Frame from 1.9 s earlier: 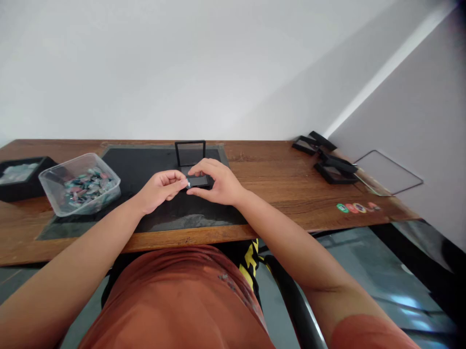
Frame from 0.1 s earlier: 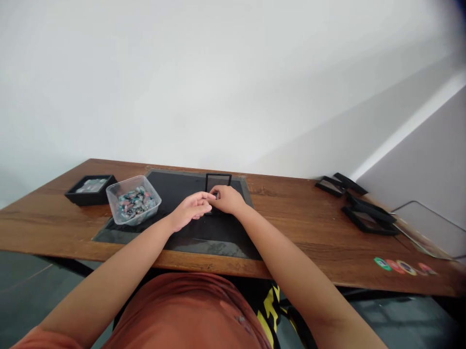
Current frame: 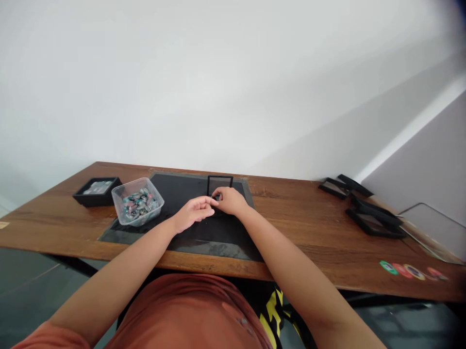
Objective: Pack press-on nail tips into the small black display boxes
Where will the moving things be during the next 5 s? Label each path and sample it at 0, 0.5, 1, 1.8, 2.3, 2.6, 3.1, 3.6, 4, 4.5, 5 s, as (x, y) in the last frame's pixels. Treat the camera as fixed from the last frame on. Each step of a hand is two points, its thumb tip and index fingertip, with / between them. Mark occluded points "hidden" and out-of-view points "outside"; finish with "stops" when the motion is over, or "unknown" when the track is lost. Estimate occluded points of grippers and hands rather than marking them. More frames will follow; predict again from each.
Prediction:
glossy teal nail tip: hidden hidden hidden hidden (205, 190) (202, 190) (206, 190) (204, 191) (204, 194) (202, 198) (201, 202)
left hand: (215, 209)/(217, 206) (212, 203)/(213, 201) (206, 207)/(205, 200) (204, 195)/(200, 196) (204, 191)/(203, 194) (201, 193)/(199, 194) (202, 192)/(203, 192) (201, 190)/(201, 192) (202, 186)/(202, 194) (202, 190)/(198, 198) (201, 192)/(198, 203)
right hand: (211, 203)/(213, 199) (214, 201)/(210, 197) (217, 191)/(217, 192) (221, 201)/(210, 186) (213, 201)/(208, 189) (206, 209)/(207, 190) (204, 199)/(206, 184) (206, 196)/(206, 190) (205, 198)/(205, 200) (202, 204)/(215, 204) (199, 210)/(209, 202)

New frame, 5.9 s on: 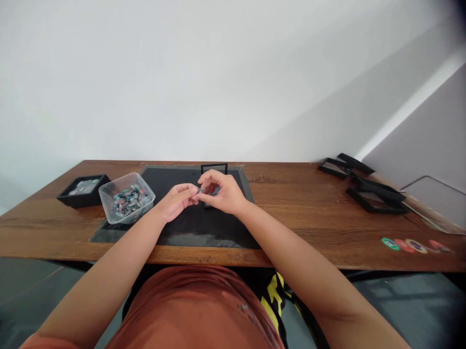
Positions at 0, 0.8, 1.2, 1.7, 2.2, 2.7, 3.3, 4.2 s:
glossy teal nail tip: (199, 190) (195, 184) (195, 183) (198, 188) (200, 189) (210, 192) (207, 194) (212, 198)
left hand: (198, 189)/(196, 193) (194, 184)/(192, 188) (195, 184)/(194, 187) (197, 189)/(195, 190) (190, 178)/(194, 181) (194, 185)/(200, 188) (204, 198)/(201, 193) (208, 200)/(212, 195)
right hand: (194, 197)/(199, 186) (195, 188)/(199, 182) (205, 187)/(198, 181) (198, 194)/(193, 184) (199, 197)/(197, 186) (210, 198)/(210, 192) (209, 198)/(207, 194) (216, 200)/(214, 200)

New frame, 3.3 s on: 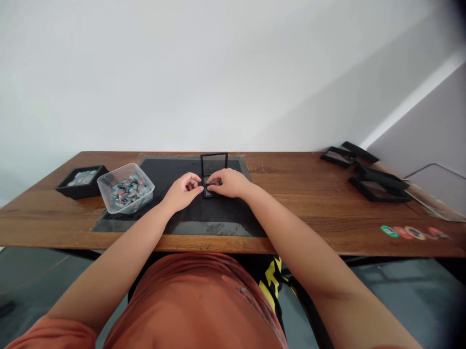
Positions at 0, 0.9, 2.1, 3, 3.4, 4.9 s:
left hand: (204, 187)/(201, 182) (207, 190)/(212, 185) (209, 192)/(208, 190) (206, 181)/(199, 180) (204, 180)/(199, 179) unknown
right hand: (208, 188)/(207, 184) (216, 189)/(213, 190) (217, 185)/(216, 182) (213, 181)/(215, 176) (213, 183)/(214, 179) (212, 184)/(213, 180)

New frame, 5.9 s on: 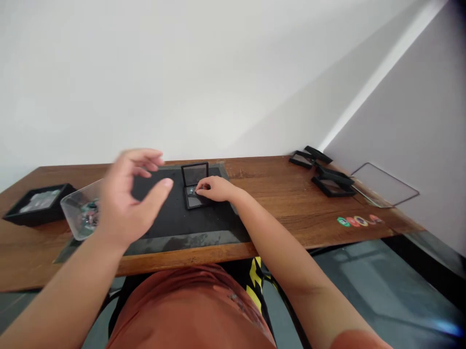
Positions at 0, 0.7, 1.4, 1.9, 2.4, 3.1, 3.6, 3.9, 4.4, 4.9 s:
shiny silver-pink nail tip: hidden hidden hidden hidden hidden hidden (135, 187) (194, 191) (208, 191) (207, 194)
dark teal nail tip: hidden hidden hidden hidden hidden hidden (131, 187) (190, 191) (204, 192) (203, 195)
right hand: (199, 192)/(197, 193) (199, 200)/(205, 199) (197, 202)/(198, 199) (167, 193)/(166, 194) (107, 201)/(106, 204) (106, 200)/(104, 206) (132, 187)/(133, 188) (190, 194)/(190, 194) (205, 195)/(204, 194) (205, 199)/(204, 199)

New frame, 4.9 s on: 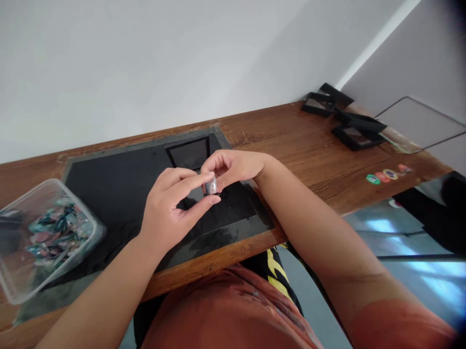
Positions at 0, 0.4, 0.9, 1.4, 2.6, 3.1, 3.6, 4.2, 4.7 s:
shiny silver-pink nail tip: (213, 185) (213, 188) (217, 177) (215, 171) (215, 177) (211, 180) (207, 186) stops
left hand: (216, 194)/(215, 176) (220, 199)/(217, 176) (213, 193)/(211, 172) (202, 187)/(203, 180) (195, 177)/(190, 159) (204, 188)/(202, 169) (210, 192)/(210, 175) stops
right hand: (214, 196)/(209, 190) (216, 197)/(208, 192) (214, 189)/(209, 185) (215, 179)/(215, 179) (213, 185)/(209, 181) (211, 190)/(204, 185) (210, 196)/(205, 192) (209, 198)/(209, 192) (206, 192)/(205, 192)

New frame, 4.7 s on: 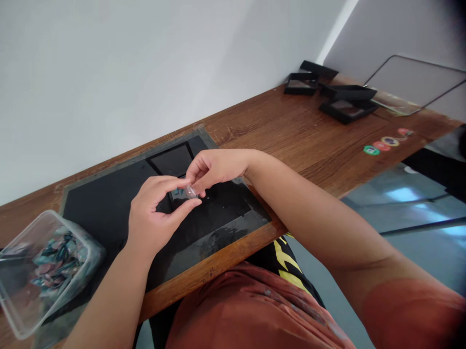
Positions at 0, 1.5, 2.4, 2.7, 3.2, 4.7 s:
shiny silver-pink nail tip: (191, 192) (186, 185) (165, 182) (152, 172) (152, 175) (156, 178)
left hand: (196, 197)/(189, 183) (187, 191)/(186, 178) (178, 184)/(173, 181) (153, 174)/(155, 173) (144, 176)/(154, 177) (152, 181)/(162, 181)
right hand: (191, 198)/(191, 198) (183, 189)/(185, 187) (175, 179)/(176, 179) (180, 173)/(176, 174) (189, 177)/(184, 181) (158, 178)/(157, 182)

